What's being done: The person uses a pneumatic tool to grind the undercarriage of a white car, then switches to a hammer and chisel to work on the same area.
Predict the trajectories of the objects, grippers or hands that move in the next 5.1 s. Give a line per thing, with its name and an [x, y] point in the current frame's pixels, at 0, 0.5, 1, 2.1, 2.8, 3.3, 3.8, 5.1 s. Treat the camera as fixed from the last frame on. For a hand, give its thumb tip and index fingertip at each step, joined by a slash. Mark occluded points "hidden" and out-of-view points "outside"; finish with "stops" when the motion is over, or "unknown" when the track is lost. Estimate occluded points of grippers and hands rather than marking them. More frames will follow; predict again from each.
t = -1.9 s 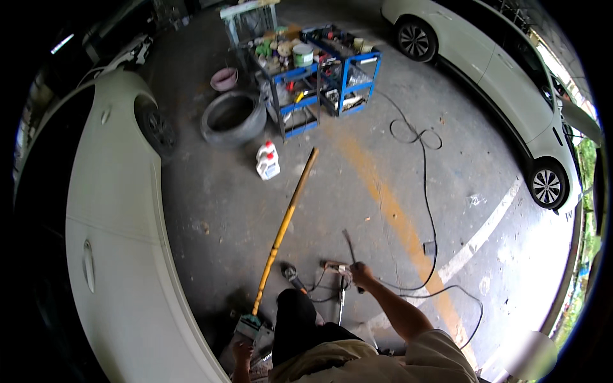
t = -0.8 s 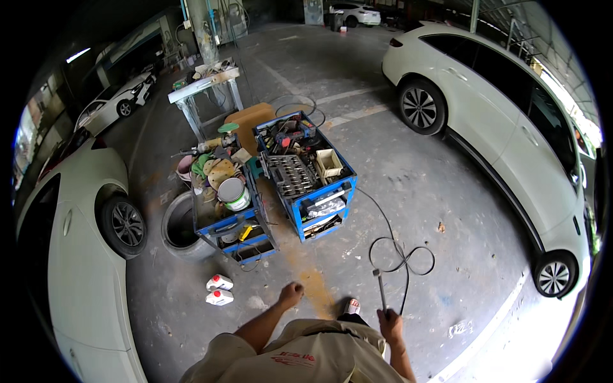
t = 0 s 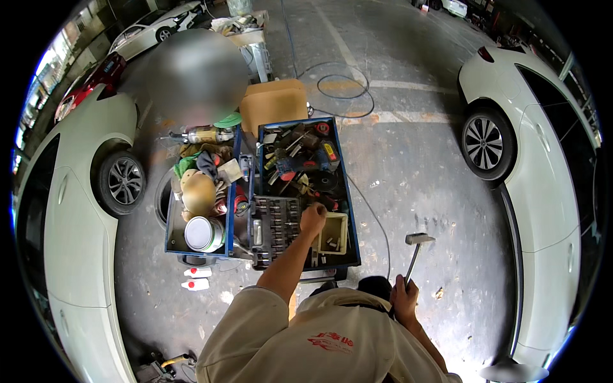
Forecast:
steel hammer with black grip: [412, 262] [408, 203] [406, 183] [410, 153] [337, 343] outside outside outside
long screwdriver with yellow-green handle: hidden hidden hidden [272, 113] [343, 356] outside outside outside
left hand: [325, 209]/[323, 210] [323, 196]/[316, 190] [317, 210]/[300, 200] [252, 123]/[255, 125] [329, 375]/[331, 372] outside outside outside
right hand: [399, 275]/[397, 289] [401, 216]/[405, 226] [406, 197]/[411, 203] [407, 164]/[411, 167] [354, 347]/[344, 349] outside outside outside

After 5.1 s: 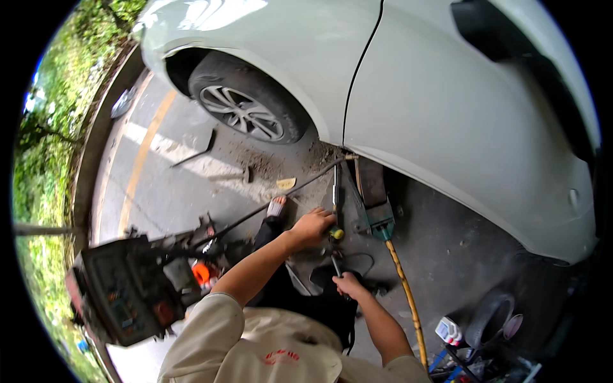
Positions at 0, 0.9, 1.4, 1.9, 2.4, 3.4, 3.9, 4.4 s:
steel hammer with black grip: [337, 269] [346, 238] [349, 241] [355, 233] [351, 233] [380, 231] [382, 194] [365, 180]
long screwdriver with yellow-green handle: [328, 225] [330, 212] [362, 172] [365, 162] [361, 155] [356, 149] [359, 153] [349, 148]
left hand: [328, 234]/[333, 223] [329, 222]/[336, 219] [376, 181]/[370, 176] [379, 168]/[374, 160] [375, 160]/[368, 151] [376, 150]/[368, 143] [376, 154]/[369, 147] [367, 148]/[361, 142]
right hand: [332, 276]/[337, 280] [331, 242]/[336, 240] [338, 253]/[343, 251] [342, 246]/[346, 244] [339, 245]/[343, 243] [363, 236]/[366, 235] [370, 208]/[387, 194] [360, 201]/[365, 183]

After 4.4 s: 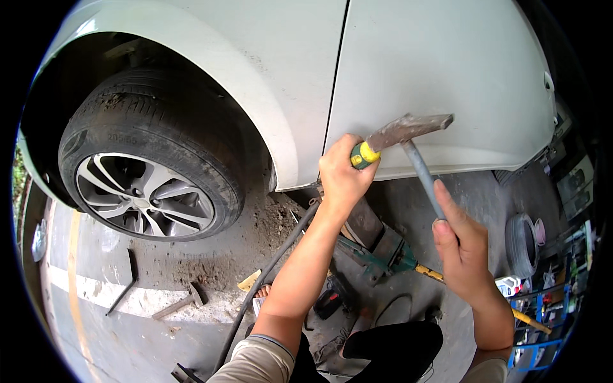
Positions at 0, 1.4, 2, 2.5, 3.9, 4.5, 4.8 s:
steel hammer with black grip: [428, 187] [480, 183] [452, 195] [473, 190] [409, 273] [404, 282] [390, 283]
long screwdriver with yellow-green handle: [342, 167] [359, 174] [358, 171] [362, 179] [334, 235] [343, 255] [330, 241]
left hand: [370, 151]/[359, 145] [389, 163]/[381, 154] [389, 159]/[379, 154] [390, 165]/[382, 160] [332, 269]/[341, 246] [349, 273]/[339, 254] [340, 254]/[326, 243]
right hand: [439, 227]/[435, 190] [474, 230]/[486, 190] [457, 231]/[462, 193] [462, 235]/[478, 194] [407, 293]/[412, 271] [403, 300]/[406, 279] [390, 298]/[392, 278]

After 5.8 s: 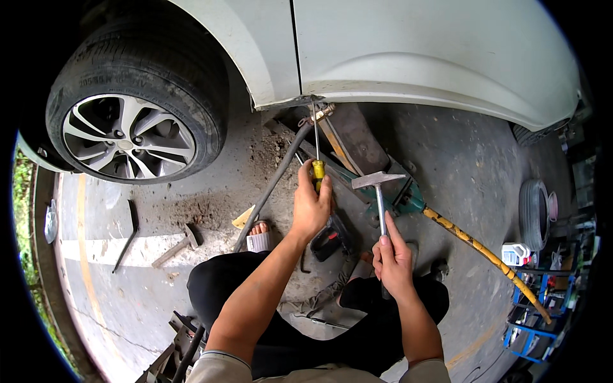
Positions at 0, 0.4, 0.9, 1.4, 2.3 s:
steel hammer with black grip: [382, 216] [379, 187] [371, 139] [337, 127] [350, 124]
left hand: [329, 178]/[315, 163] [327, 174]/[323, 182] [333, 173]/[327, 178] [336, 174]/[330, 181] [331, 175]/[324, 181]
right hand: [382, 238]/[385, 214] [384, 212]/[384, 185] [360, 161]/[372, 130] [343, 156]/[343, 125] [350, 155]/[355, 126]

